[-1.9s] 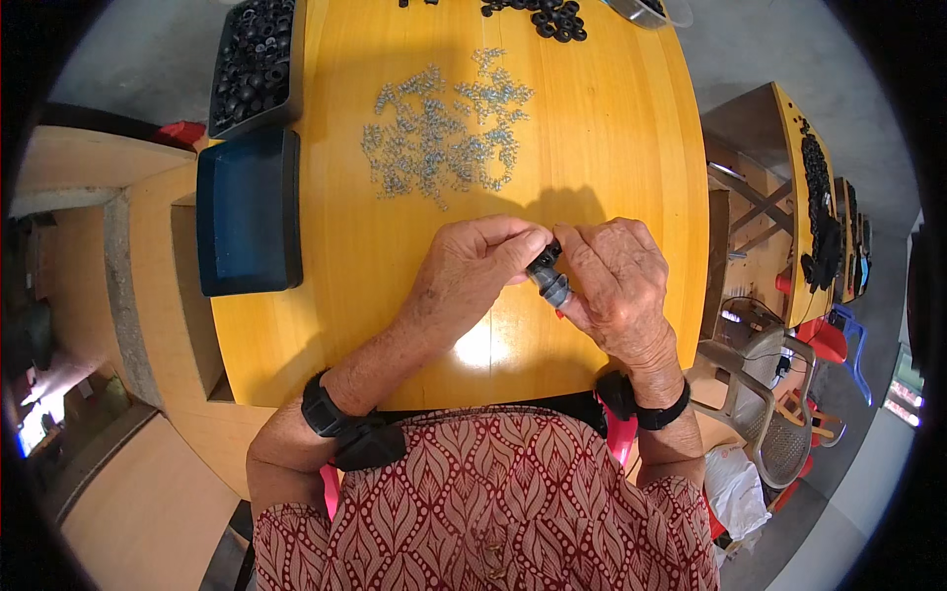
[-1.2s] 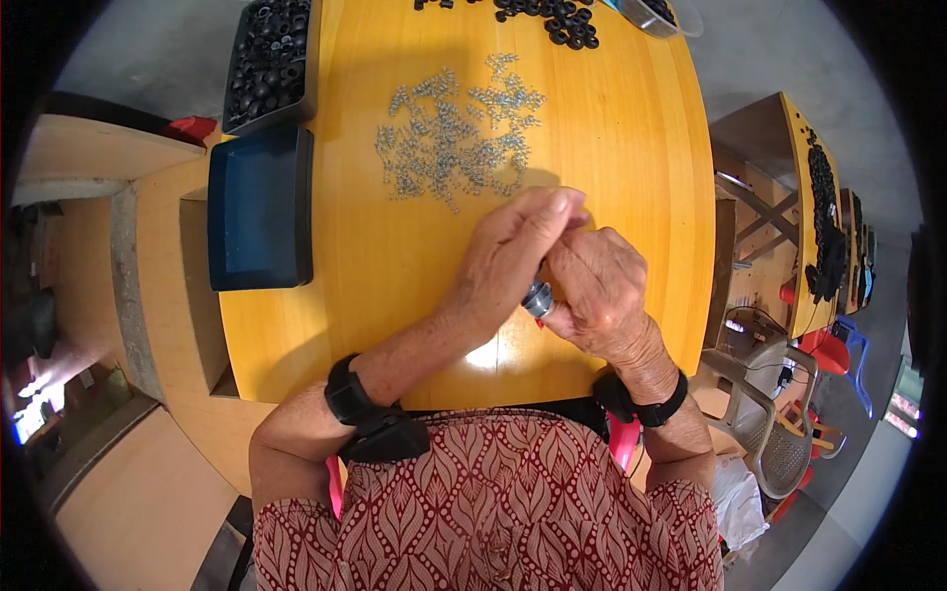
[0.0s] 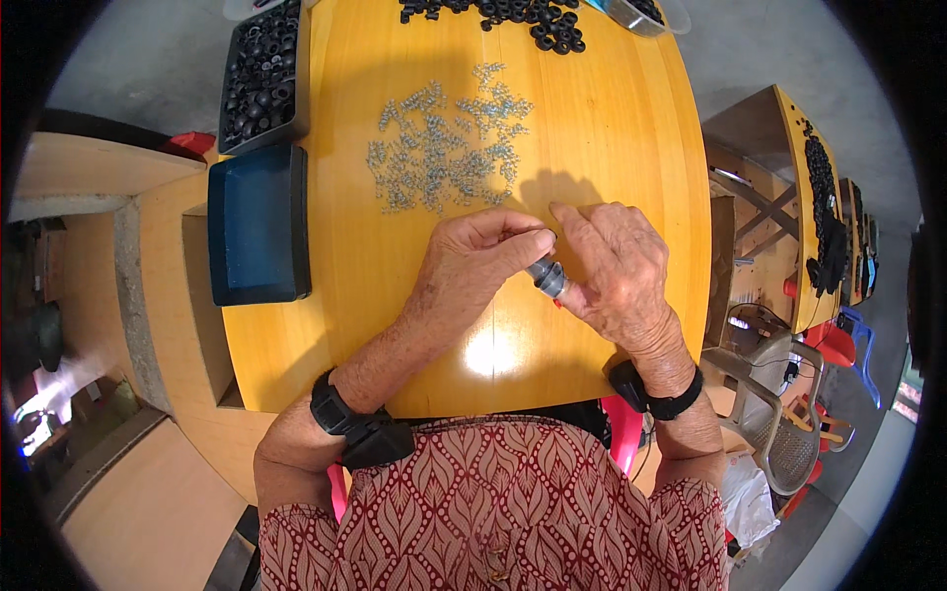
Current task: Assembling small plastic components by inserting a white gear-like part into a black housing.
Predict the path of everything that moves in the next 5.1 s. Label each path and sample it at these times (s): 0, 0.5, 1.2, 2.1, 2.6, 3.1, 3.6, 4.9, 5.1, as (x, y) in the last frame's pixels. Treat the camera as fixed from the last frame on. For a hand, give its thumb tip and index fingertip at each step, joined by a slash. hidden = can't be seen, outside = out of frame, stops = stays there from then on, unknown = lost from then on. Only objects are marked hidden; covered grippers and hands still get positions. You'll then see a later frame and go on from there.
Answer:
black plastic housing assembly: (545, 254) (538, 253) (530, 252) (497, 281) (181, 304) hidden hidden hidden hidden
left hand: (542, 239)/(548, 238) (551, 197)/(565, 201) (516, 179)/(549, 179) (490, 283)/(495, 253) (184, 318)/(175, 304) (213, 301)/(213, 284) (387, 275)/(402, 244) (512, 268)/(517, 256) (495, 268)/(500, 256)
right hand: (549, 261)/(567, 227) (524, 277)/(540, 253) (534, 276)/(547, 253) (494, 324)/(501, 268) (507, 315)/(467, 284) (537, 298)/(514, 258) (587, 262)/(590, 211) (707, 337)/(714, 324) (708, 326)/(715, 314)

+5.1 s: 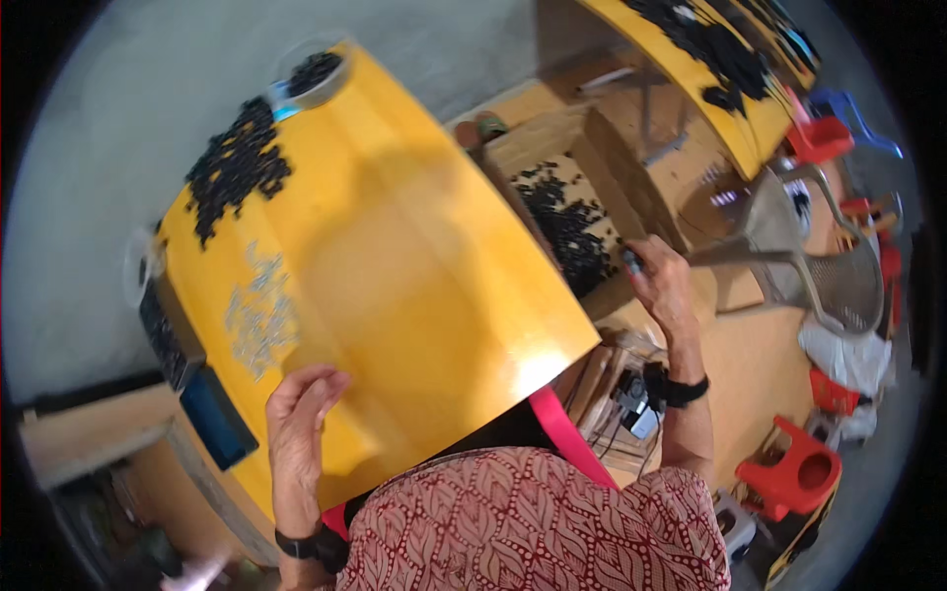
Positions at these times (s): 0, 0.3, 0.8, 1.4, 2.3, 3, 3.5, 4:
round black plastic housing: hidden hidden hidden hidden (294, 360) (309, 334) (320, 316) hidden
left hand: (322, 379)/(328, 367) (320, 380)/(325, 364) (310, 375)/(321, 356) (312, 369)/(328, 354) (282, 362)/(291, 349) (312, 338)/(321, 323) (329, 327)/(322, 309) (305, 326)/(320, 311)
right hand: (634, 265)/(632, 247) (614, 225)/(602, 202) (304, 183)/(281, 168) (304, 209)/(288, 199) (296, 340)/(274, 329) (311, 214)/(293, 205) (327, 194)/(309, 192) (354, 199)/(334, 193)

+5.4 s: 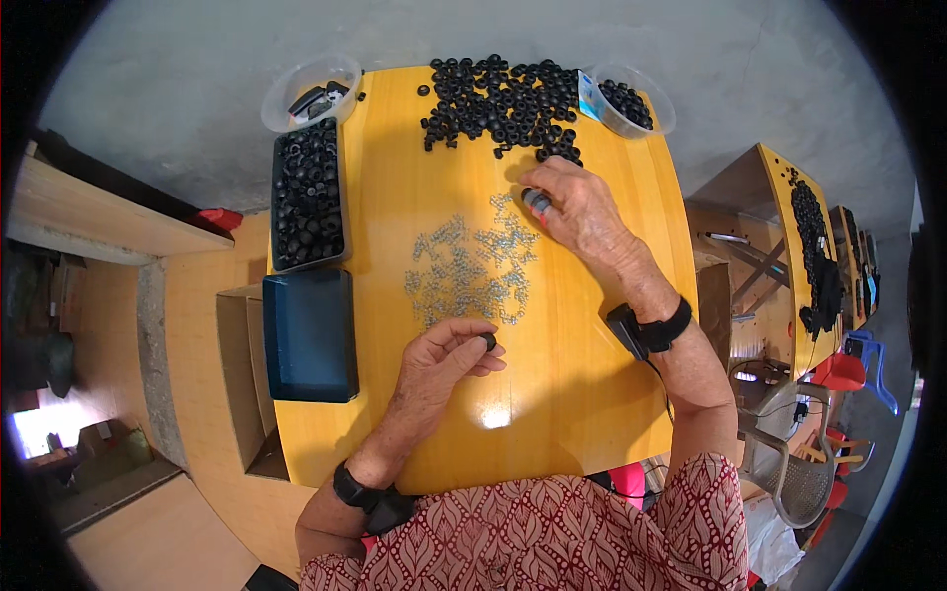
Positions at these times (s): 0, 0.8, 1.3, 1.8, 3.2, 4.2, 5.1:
round black plastic housing: (488, 341) (486, 342) (491, 344) (492, 340) (487, 339) (487, 335) (437, 320)
left hand: (478, 341)/(489, 328) (474, 342)/(486, 329) (479, 342)/(493, 328) (481, 341)/(494, 329) (477, 338)/(490, 325) (477, 333)/(490, 323) (433, 322)/(438, 304)
right hand: (536, 197)/(528, 178) (624, 93)/(620, 78) (515, 161)/(508, 146) (465, 170)/(455, 155) (513, 198)/(502, 181) (463, 217)/(456, 206) (419, 226)/(419, 216)

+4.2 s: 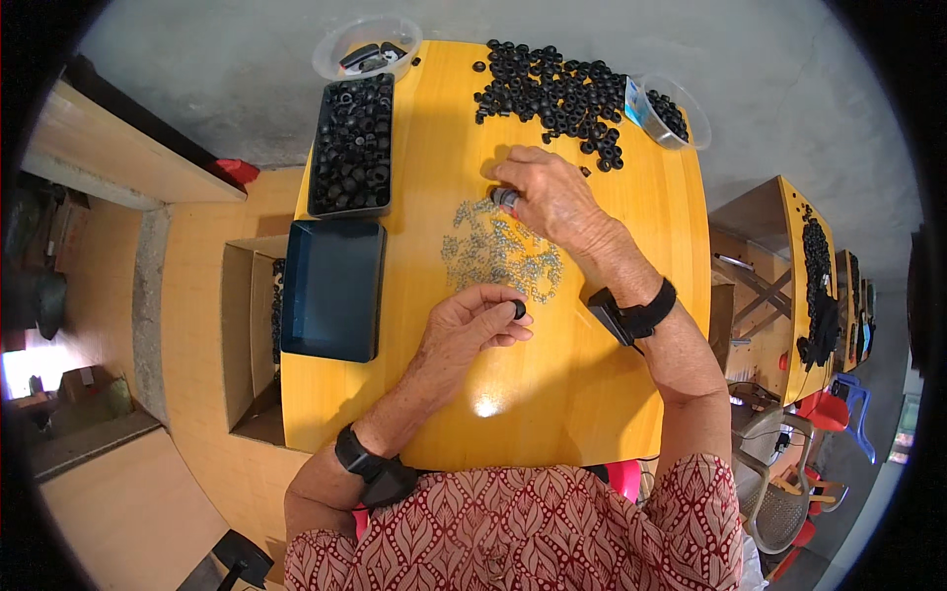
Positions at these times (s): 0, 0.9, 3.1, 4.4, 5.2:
round black plastic housing: (518, 309) (469, 287) (513, 339) (437, 322) (514, 370)
left hand: (509, 305)/(521, 298) (466, 289)/(472, 272) (516, 357)/(514, 333) (424, 329)/(432, 309) (503, 378)/(513, 355)
right hand: (508, 191)/(502, 179) (466, 191)/(466, 181) (587, 395)/(589, 379) (530, 338)/(519, 327) (576, 374)/(573, 362)

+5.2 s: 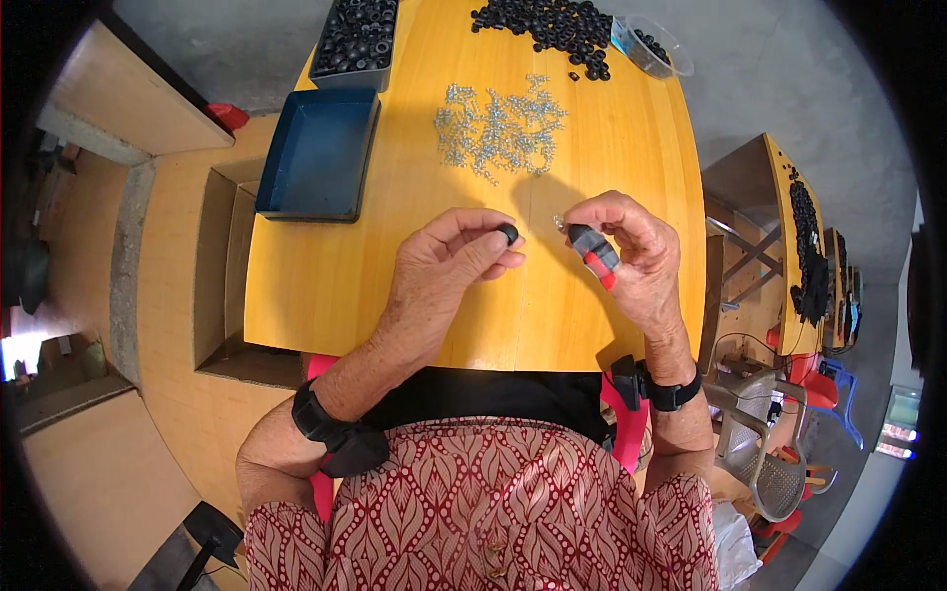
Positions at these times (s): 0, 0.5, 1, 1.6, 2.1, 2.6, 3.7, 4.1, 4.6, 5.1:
round black plastic housing: (507, 233) (484, 220) (493, 227) (530, 257) (530, 264) (532, 270) (504, 252) (498, 256) (492, 215) (521, 234)
small metal spring: (561, 225) (547, 238) (547, 250) (549, 270) (542, 267) hidden (507, 252) (501, 256) (498, 215) (510, 226)
small metal spring: (558, 220) (513, 225) (519, 181) stops
left hand: (496, 238)/(506, 221) (474, 220)/(482, 209) (481, 229)/(490, 215) (512, 259)/(525, 247) (516, 261)/(525, 248) (520, 274)/(528, 251) (496, 253)/(506, 240) (488, 258)/(500, 244) (484, 220)/(491, 203) (516, 247)/(517, 224)
right hand: (576, 243)/(573, 223) (590, 237)/(583, 220) (578, 246)/(574, 232) (559, 290)/(563, 270) (552, 289)/(556, 264) (548, 291)/(547, 261) (625, 199)/(613, 167) (593, 84)/(584, 72) (561, 206)/(539, 165) (549, 291)/(510, 231)

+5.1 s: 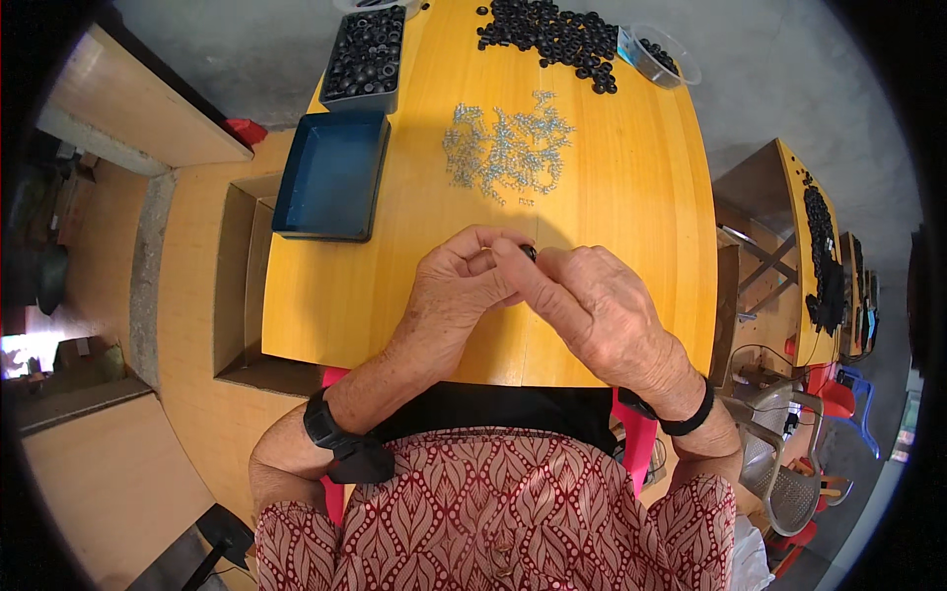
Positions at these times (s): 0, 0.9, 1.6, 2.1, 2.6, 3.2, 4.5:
round black plastic housing: (527, 253) (534, 267) (550, 288) (552, 292) (545, 290) (538, 290) (547, 289)
small black plastic insert: hidden (550, 282) (572, 286) (568, 291) (551, 287) hidden (554, 282)
small metal spring: (517, 245) (539, 266) (554, 285) (559, 292) hidden hidden hidden
left hand: (522, 266)/(524, 243) (531, 282)/(533, 254) (537, 286)/(550, 271) (542, 298)/(551, 274) (542, 300)/(547, 280) (539, 298)/(545, 285) (538, 275)/(552, 269)
right hand: (554, 309)/(513, 251) (560, 304)/(563, 274) (578, 308)/(582, 279) (581, 312)/(583, 283) (584, 313)/(574, 280) (567, 314)/(555, 275) (555, 308)/(564, 268)

